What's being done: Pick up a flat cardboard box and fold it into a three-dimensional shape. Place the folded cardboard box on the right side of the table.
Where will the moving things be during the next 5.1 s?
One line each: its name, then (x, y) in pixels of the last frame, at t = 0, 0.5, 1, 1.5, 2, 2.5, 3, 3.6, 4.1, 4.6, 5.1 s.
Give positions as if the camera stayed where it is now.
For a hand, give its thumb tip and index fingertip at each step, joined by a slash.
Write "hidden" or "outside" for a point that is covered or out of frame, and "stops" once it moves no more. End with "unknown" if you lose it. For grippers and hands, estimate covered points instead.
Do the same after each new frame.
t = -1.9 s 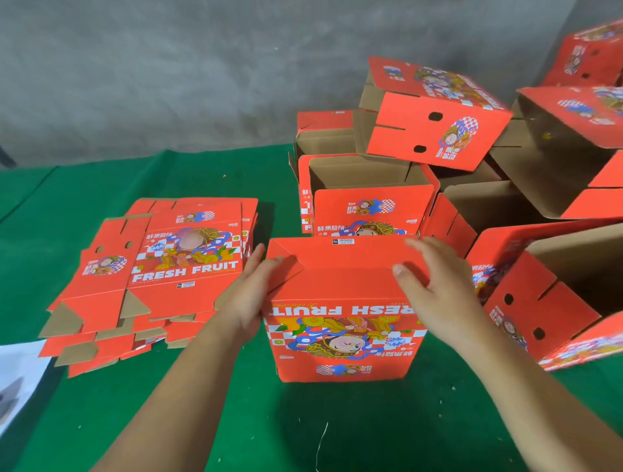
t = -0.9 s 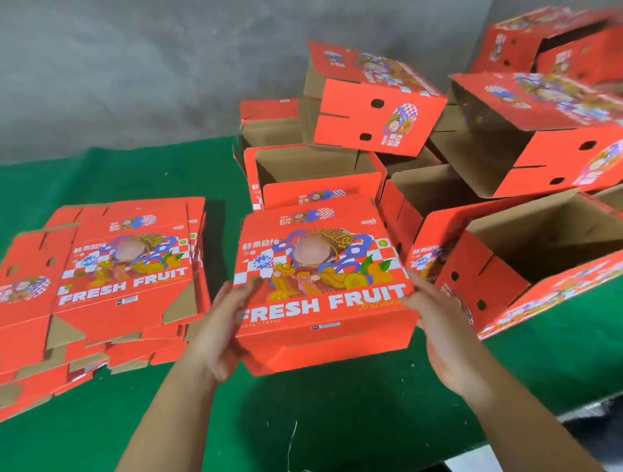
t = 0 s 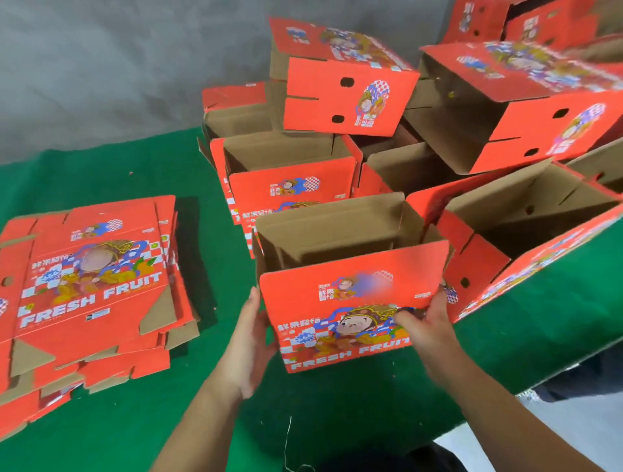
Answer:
red fruit cardboard box: (350, 282) (419, 268) (463, 243) (480, 236) (448, 247) stops
red fruit cardboard box: (83, 287) (83, 287) (83, 287) (83, 287) (83, 287) (100, 299) (137, 293) (201, 271) (205, 270) (212, 263) (232, 253)
left hand: (260, 286)/(288, 284) (357, 278)/(364, 292) (443, 264)/(434, 280) (384, 296)/(379, 286) (242, 309)/(237, 297) (84, 329)/(72, 313) (84, 355)/(82, 332) (87, 381)/(94, 371) (121, 376)/(123, 379) outside/(56, 342) outside/(63, 317)
right hand: (396, 317)/(412, 286) (463, 302)/(477, 281) (399, 311)/(425, 299) (393, 303)/(396, 281) (262, 315)/(269, 287) (132, 323)/(144, 292) (183, 312)/(176, 312) (251, 290)/(237, 293) (293, 273)/(273, 255) (291, 208)/(280, 203) (318, 180)/(318, 178)

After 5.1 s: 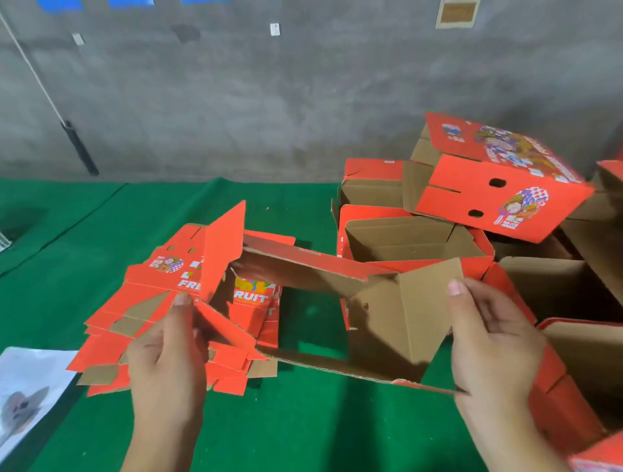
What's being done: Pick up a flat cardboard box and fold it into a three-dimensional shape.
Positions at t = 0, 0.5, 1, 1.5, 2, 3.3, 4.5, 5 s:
red fruit cardboard box: (326, 307) (377, 323) (380, 353) (366, 356) (360, 352) (361, 348) (361, 358) (358, 364)
left hand: (180, 300)/(206, 329) (243, 283)/(270, 309) (285, 298)/(295, 345) (315, 326)/(293, 312) (326, 330)/(294, 300) (327, 308)/(315, 264) (341, 326)/(315, 281) (321, 305)/(303, 294)
right hand: (453, 286)/(453, 285) (539, 276)/(529, 274) (518, 294)/(519, 279) (489, 344)/(480, 301) (395, 336)/(391, 285) (445, 330)/(487, 274) (389, 336)/(421, 285) (425, 314)/(438, 294)

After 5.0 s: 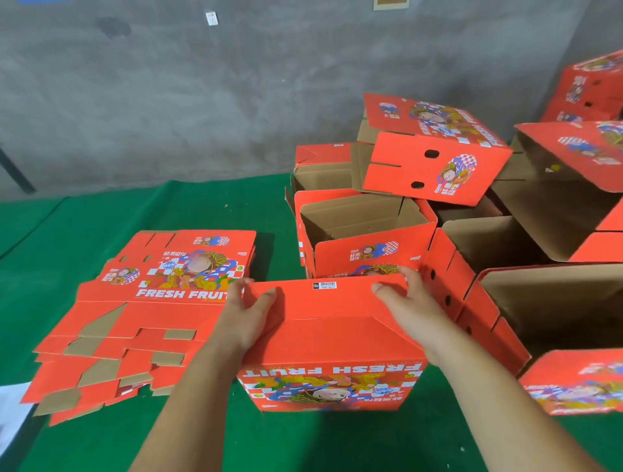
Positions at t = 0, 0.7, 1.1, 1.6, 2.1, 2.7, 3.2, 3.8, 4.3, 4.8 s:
red fruit cardboard box: (553, 336) (553, 336) (553, 336) (553, 336) (553, 336) (553, 336) (604, 341) (606, 331) (605, 330) outside
red fruit cardboard box: (331, 343) (389, 332) (406, 289) (392, 317) (385, 326) (392, 334) (393, 326) (400, 328) (399, 336) (426, 350)
left hand: (277, 289)/(260, 282) (278, 298)/(282, 295) (298, 306)/(291, 263) (364, 351)/(323, 306) (331, 371)/(320, 354) (350, 385)/(343, 369) (352, 380)/(347, 363) (357, 374)/(354, 356) (347, 390)/(344, 370) (359, 394)/(358, 374)
right hand: (375, 283)/(387, 263) (498, 270)/(489, 273) (561, 311)/(550, 284) (481, 346)/(488, 312) (457, 379)/(464, 348) (460, 398)/(458, 370) (511, 398)/(482, 399) (546, 400)/(502, 383) (529, 419)/(508, 402) (557, 411)/(528, 390)

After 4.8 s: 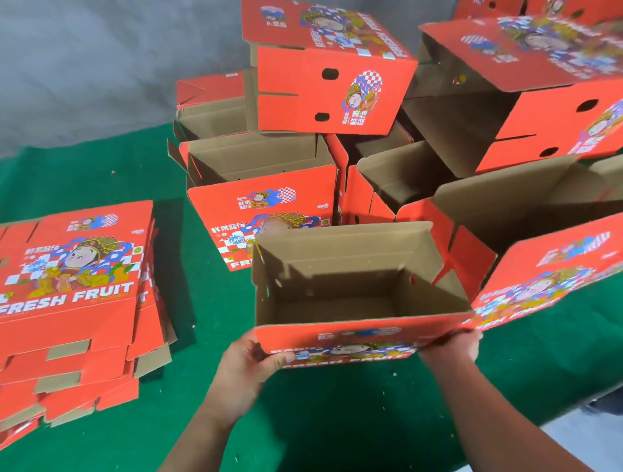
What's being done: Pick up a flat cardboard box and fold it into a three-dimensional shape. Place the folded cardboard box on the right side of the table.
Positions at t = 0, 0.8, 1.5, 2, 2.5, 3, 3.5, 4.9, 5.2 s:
red fruit cardboard box: (531, 241) (579, 226) (579, 226) hidden hidden hidden hidden hidden hidden
red fruit cardboard box: (355, 294) (427, 273) (397, 299) stops
red fruit cardboard box: (70, 284) (70, 284) (70, 284) (70, 284) (62, 298) (74, 295) (141, 271) (204, 301) (260, 299)
left hand: (289, 361)/(286, 340) (364, 330)/(354, 315) (339, 345)/(345, 341) (214, 382)/(218, 375) (93, 401)/(93, 386) (71, 380)/(74, 347) (27, 388)/outside (229, 404)/(217, 344) (112, 317)/(28, 286)
right hand: (468, 321)/(445, 307) (446, 309)/(418, 308) (340, 339)/(335, 335) (223, 372)/(213, 367) (107, 379)/(99, 371) (94, 326)/(91, 343) (167, 313)/(173, 308) (264, 314)/(244, 278) (264, 261)/(227, 243)

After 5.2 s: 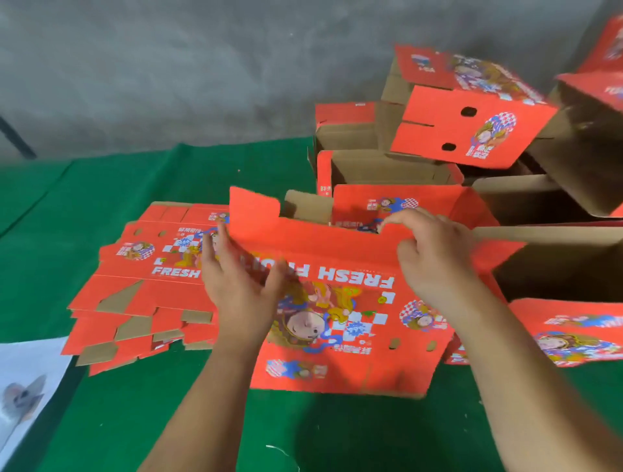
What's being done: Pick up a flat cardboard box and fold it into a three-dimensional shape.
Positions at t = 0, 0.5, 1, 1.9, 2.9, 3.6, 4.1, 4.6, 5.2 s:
red fruit cardboard box: (350, 297) (325, 311) (345, 312) (358, 314) (335, 319) (337, 318) (332, 315) (333, 311) (333, 317)
left hand: (283, 266)/(236, 230) (208, 275)/(212, 286) (237, 268)/(269, 264) (289, 280)/(296, 277) (258, 291)/(266, 274) (271, 285)/(292, 235) (306, 273)/(309, 234) (315, 255)/(313, 228) (302, 261)/(297, 230)
right hand: (409, 248)/(379, 228) (413, 224)/(448, 195) (397, 261)/(407, 208) (450, 255)/(470, 210) (397, 283)/(382, 238) (389, 281)/(385, 228) (384, 281)/(389, 224) (399, 280)/(397, 226) (382, 287)/(374, 266)

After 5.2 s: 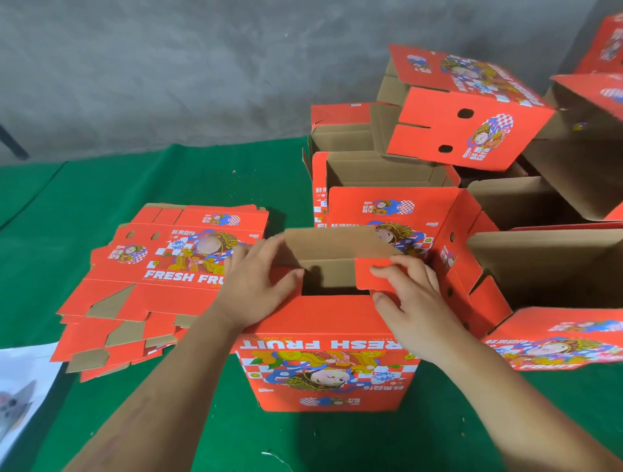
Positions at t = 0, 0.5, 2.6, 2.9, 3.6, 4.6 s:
red fruit cardboard box: (329, 321) (331, 335) hidden (318, 292) (354, 202) (599, 135)
left hand: (297, 267)/(291, 235) (313, 293)/(297, 253) unknown
right hand: (378, 294)/(371, 271) (361, 304)/(373, 254) unknown

